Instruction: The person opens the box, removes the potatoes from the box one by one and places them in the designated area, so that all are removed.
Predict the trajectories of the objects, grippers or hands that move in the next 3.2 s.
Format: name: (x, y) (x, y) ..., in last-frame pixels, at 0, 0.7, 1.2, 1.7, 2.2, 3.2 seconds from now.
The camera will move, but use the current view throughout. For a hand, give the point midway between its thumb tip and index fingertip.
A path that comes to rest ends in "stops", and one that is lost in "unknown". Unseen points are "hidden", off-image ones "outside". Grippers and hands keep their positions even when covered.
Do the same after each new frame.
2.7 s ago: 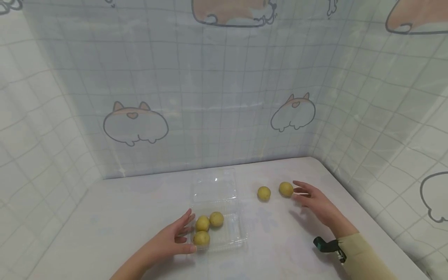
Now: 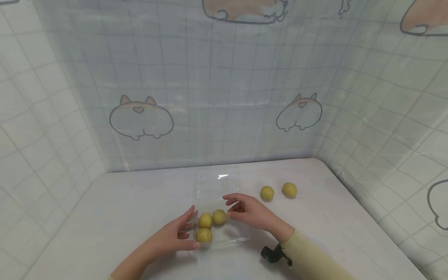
right hand: (219, 209) (215, 212) (213, 215) (214, 217) (212, 223) unknown

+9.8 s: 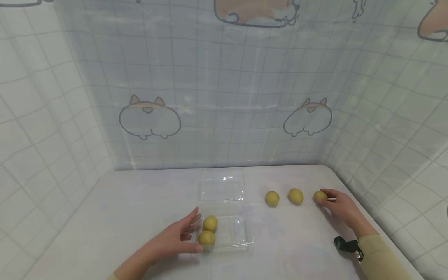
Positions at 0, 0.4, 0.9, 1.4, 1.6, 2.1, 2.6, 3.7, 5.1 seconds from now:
right hand: (316, 198) (316, 198) (316, 198) (318, 197) (321, 191) (297, 182) (255, 195) (214, 212) (200, 229)

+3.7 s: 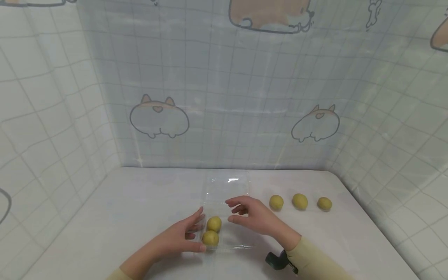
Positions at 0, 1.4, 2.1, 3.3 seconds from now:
right hand: (220, 213) (205, 229) (207, 225) unknown

